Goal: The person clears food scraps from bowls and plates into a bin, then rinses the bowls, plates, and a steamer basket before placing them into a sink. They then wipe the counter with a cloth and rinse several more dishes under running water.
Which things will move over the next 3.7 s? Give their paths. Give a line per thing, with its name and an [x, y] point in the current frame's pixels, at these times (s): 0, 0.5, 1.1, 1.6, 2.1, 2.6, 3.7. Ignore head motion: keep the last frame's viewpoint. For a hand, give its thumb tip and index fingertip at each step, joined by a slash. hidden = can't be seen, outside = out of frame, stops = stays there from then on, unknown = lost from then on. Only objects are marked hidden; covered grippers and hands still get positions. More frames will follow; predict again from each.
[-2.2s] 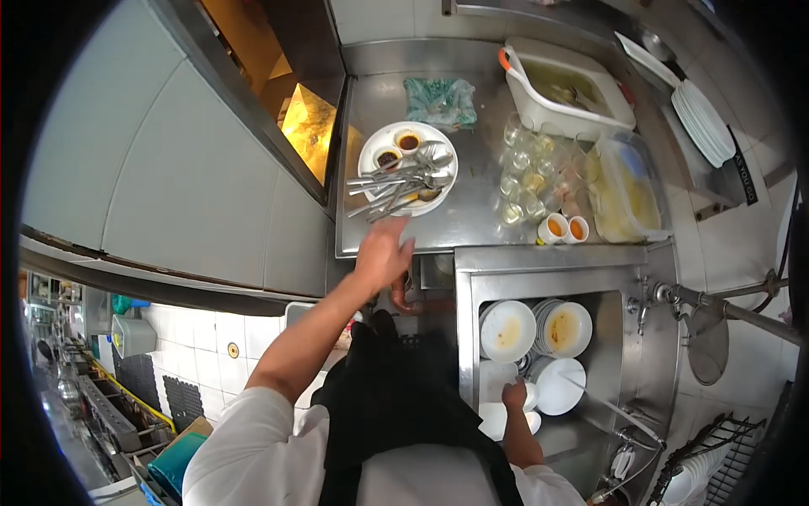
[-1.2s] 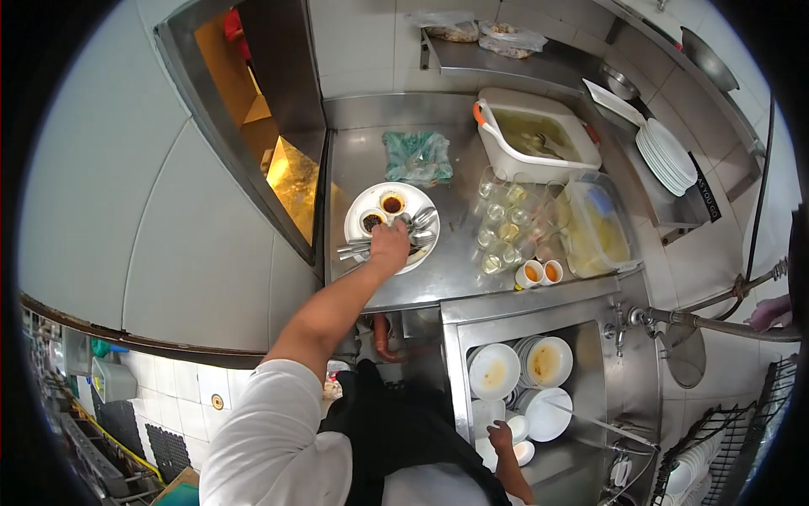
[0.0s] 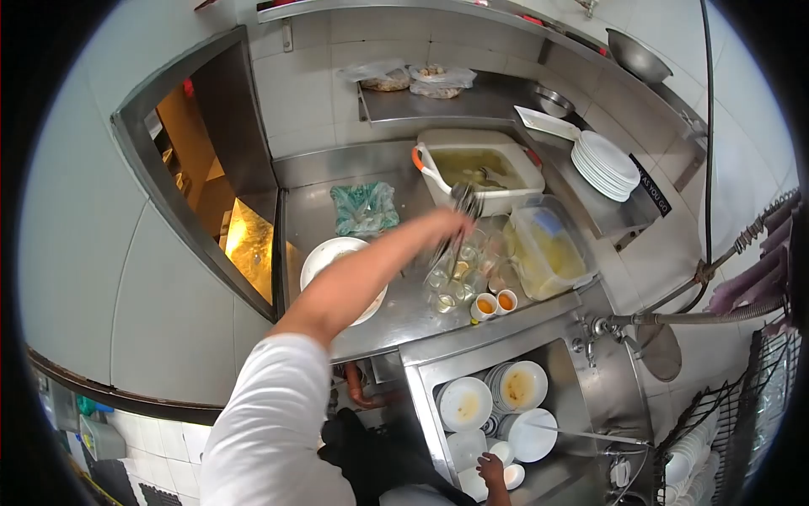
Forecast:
small white cup with brown sauce: [341, 263] [341, 263] [344, 263] [383, 284] [551, 414] [577, 422] [569, 431]
small white cup with dark sauce: [324, 280] [324, 280] [324, 280] [334, 293] [346, 308] [393, 411] [399, 427]
left hand: [475, 221]/[466, 230] [378, 358]/[381, 361] [308, 365]/[295, 347] [334, 280]/[333, 266] [346, 317]/[344, 289] [394, 419]/[395, 391] [401, 435]/[401, 406]
right hand: [477, 458]/[482, 452] [463, 441]/[461, 437] [355, 257]/[361, 252] [396, 282]/[399, 278] [550, 417]/[551, 413] [574, 421]/[572, 419] [574, 425]/[574, 421]

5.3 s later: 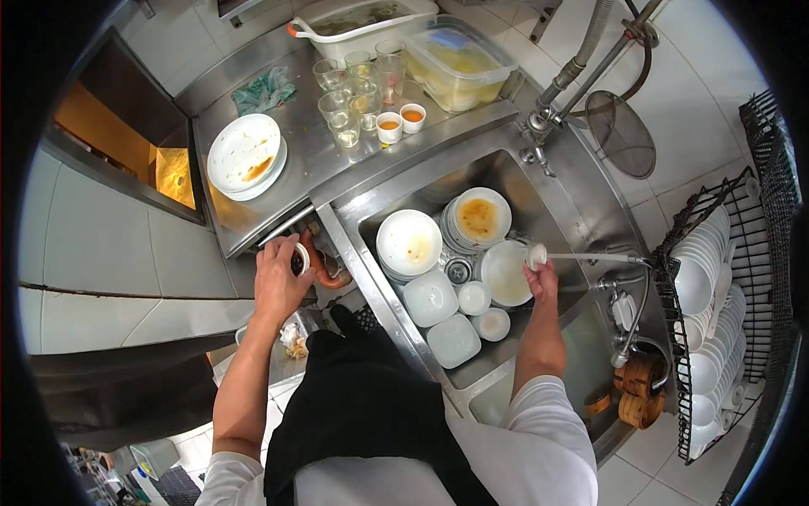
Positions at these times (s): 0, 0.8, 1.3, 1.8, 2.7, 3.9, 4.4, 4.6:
small white cup with brown sauce: [536, 256] [553, 251] [555, 243] [489, 160] hidden hidden hidden hidden
small white cup with dark sauce: [298, 259] [306, 257] [308, 254] [321, 255] [455, 228] [550, 249] stops
left hand: [306, 270]/[295, 233] [313, 268]/[303, 231] [316, 265]/[306, 229] [327, 268]/[317, 230] [423, 259]/[426, 198] [396, 294]/[400, 259] [424, 294]/[432, 265] [436, 294]/[446, 267]
right hand: [536, 260]/[539, 249] [548, 254]/[545, 252] [560, 239]/[555, 239] [497, 156]/[493, 153] [457, 230]/[450, 219] [552, 249]/[552, 244] [561, 246]/[564, 243] [557, 246]/[558, 240]

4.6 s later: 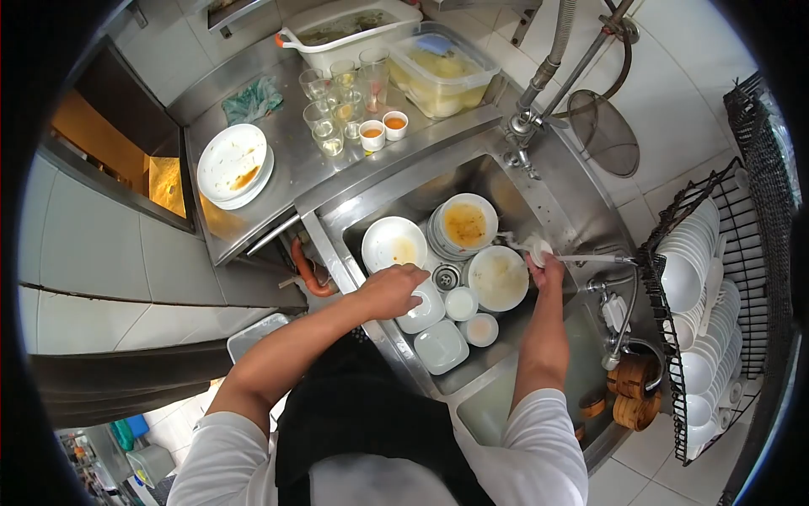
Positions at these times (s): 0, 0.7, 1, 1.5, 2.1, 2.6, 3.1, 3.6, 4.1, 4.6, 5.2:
small white cup with dark sauce: [540, 252] [540, 254] [509, 265] [503, 266] [497, 266] [537, 253] [546, 252] [481, 263] [486, 260] [548, 252] [450, 273]
left hand: [417, 298]/[426, 272] [472, 290]/[476, 268] [506, 281]/[510, 240] [500, 276]/[502, 245] [496, 288]/[493, 246] [465, 273]/[467, 234] [466, 274]/[466, 236] [476, 279]/[479, 242] [473, 273]/[465, 232] [460, 277]/[455, 242] [443, 291]/[444, 254]
right hand: [543, 249]/[544, 243] [544, 249]/[547, 237] [510, 249]/[503, 236] [510, 249]/[496, 241] [508, 258]/[492, 246] [533, 248]/[534, 243] [546, 248]/[549, 239] [491, 248]/[475, 242] [493, 256]/[485, 242] [559, 247]/[559, 243] [452, 266]/[440, 258]

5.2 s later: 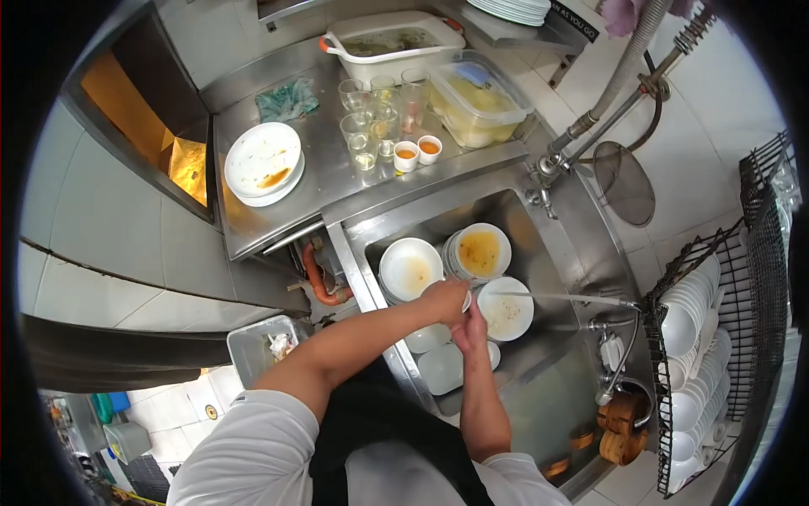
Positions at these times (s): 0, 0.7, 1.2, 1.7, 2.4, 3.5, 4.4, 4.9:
small white cup with dark sauce: [466, 301] [501, 116] hidden hidden hidden hidden hidden hidden
white plate with brown sauce streak: [263, 161] [263, 161] [263, 161] [263, 161] [263, 161] [263, 161] [264, 169] [312, 218]
left hand: [459, 317]/[463, 282] [370, 311]/[359, 274] [358, 303]/[351, 272] [390, 304]/[393, 273] [371, 304]/[369, 275] [357, 291]/[354, 267] [257, 202]/[266, 207] [288, 217]/[284, 218]
right hand: [469, 295]/[458, 285] [508, 114]/[503, 114] [520, 301]/[517, 296] [533, 435]/[529, 429] [544, 414]/[539, 410] [540, 392]/[538, 391] [294, 189]/[297, 193] [341, 218]/[341, 214]

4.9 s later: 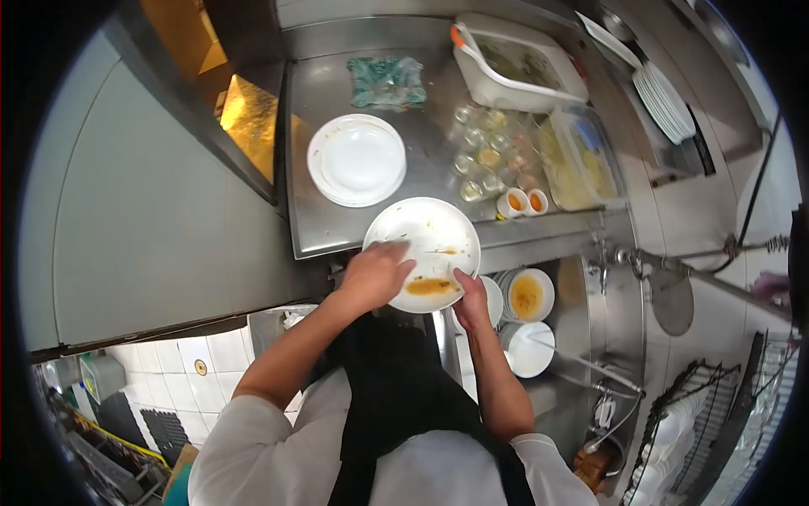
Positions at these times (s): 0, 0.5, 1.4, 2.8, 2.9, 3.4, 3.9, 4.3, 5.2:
white plate with brown sauce streak: [422, 254] [488, 308] [533, 316] [537, 294] stops
plain white plate: [358, 161] [358, 161] [358, 161] [466, 175] [513, 155] [676, 99] [669, 101] stops
white plate stack with orange stains: hidden hidden hidden [356, 146] [356, 146] [356, 157] [378, 158] [393, 197] [543, 358]
left hand: [413, 261]/[400, 253] [470, 358]/[484, 354] [284, 363]/[270, 350] [420, 165]/[417, 151] [411, 150]/[405, 132] [327, 173]/[323, 174] [353, 174]/[349, 166] [358, 217]/[365, 203] [437, 337]/[438, 325]
right hand: [457, 268]/[451, 257] [519, 329]/[507, 319] [539, 327]/[531, 322] [487, 201]/[487, 190] [537, 188]/[537, 177] [706, 127]/[695, 124] [671, 138]/[673, 136] [470, 285]/[467, 276] [539, 376]/[543, 368]

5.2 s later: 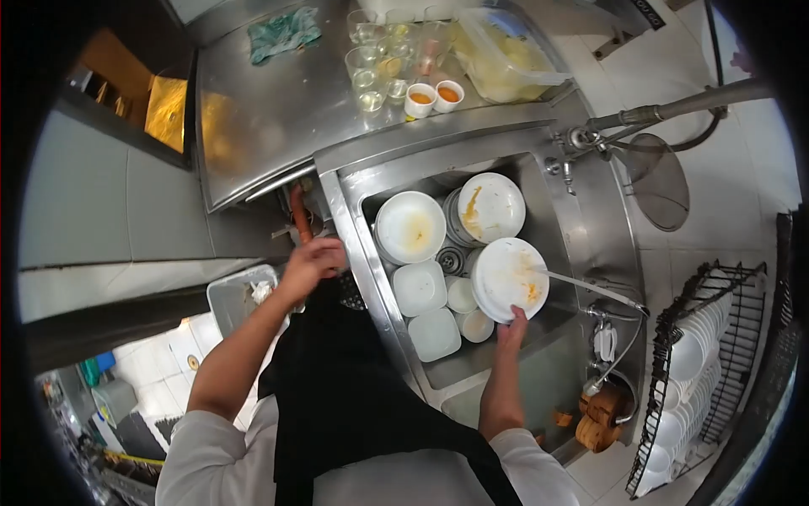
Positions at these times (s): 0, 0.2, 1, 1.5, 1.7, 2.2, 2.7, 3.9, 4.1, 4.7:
left hand: [336, 256]/[340, 244] [277, 275]/[281, 265] [237, 318]/[238, 312] [302, 284]/[306, 275] [360, 295]/[363, 282] [481, 344]/[482, 344] [489, 357]/[487, 361] [491, 370]/[485, 361] [513, 361]/[508, 361] [417, 348]/[411, 325]
right hand: [510, 304]/[516, 295] [515, 301]/[519, 294] [520, 301]/[516, 299] [525, 409]/[525, 403] [494, 426]/[490, 421] [515, 400]/[509, 381] [507, 401]/[503, 397] [524, 391]/[517, 379] [531, 401]/[530, 381] [551, 368]/[541, 354]

